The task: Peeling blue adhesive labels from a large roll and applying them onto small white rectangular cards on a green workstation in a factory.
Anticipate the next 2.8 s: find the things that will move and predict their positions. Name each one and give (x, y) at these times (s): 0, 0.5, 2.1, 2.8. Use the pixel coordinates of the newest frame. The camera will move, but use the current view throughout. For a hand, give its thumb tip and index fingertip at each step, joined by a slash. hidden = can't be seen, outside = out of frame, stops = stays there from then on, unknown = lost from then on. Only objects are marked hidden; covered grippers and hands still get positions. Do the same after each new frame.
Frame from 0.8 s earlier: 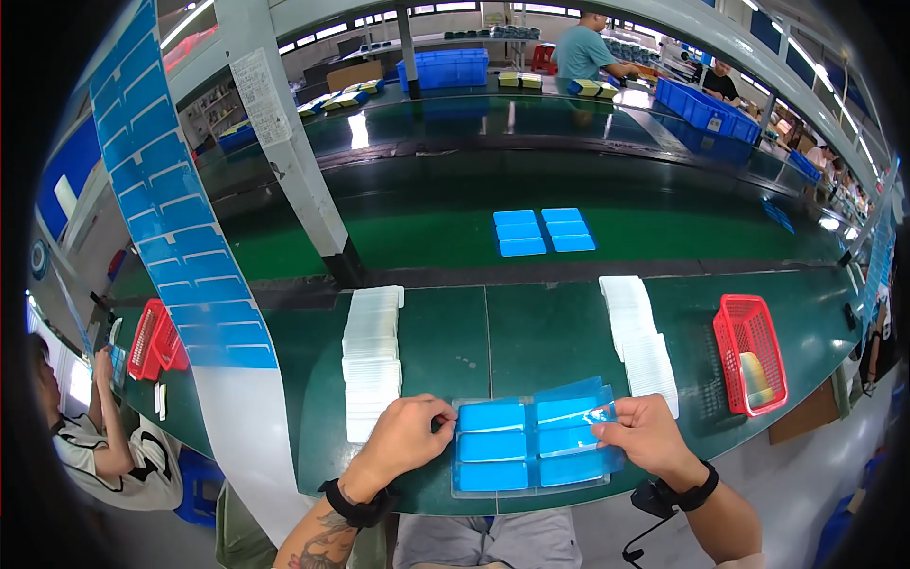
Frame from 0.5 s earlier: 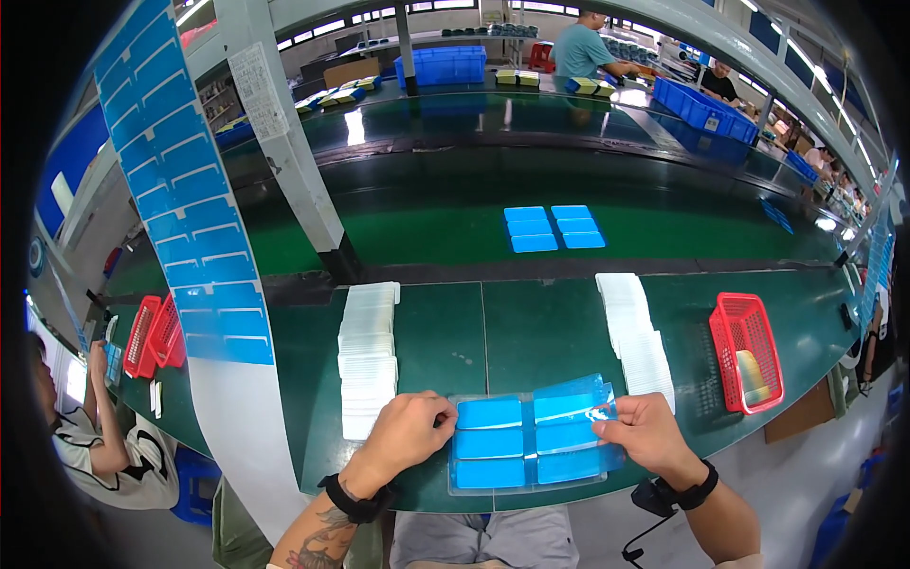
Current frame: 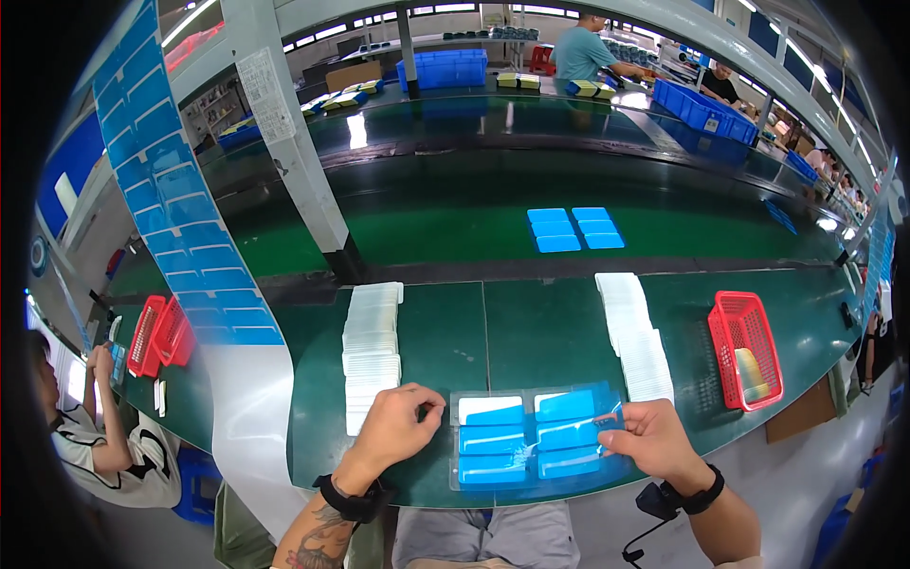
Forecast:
left hand: (440, 410)/(443, 405) (436, 405)/(438, 398) (449, 478)/(448, 476) (447, 478)/(447, 474)
right hand: (600, 435)/(591, 424) (593, 417)/(586, 412) (617, 419)/(612, 416) (611, 428)/(610, 431)

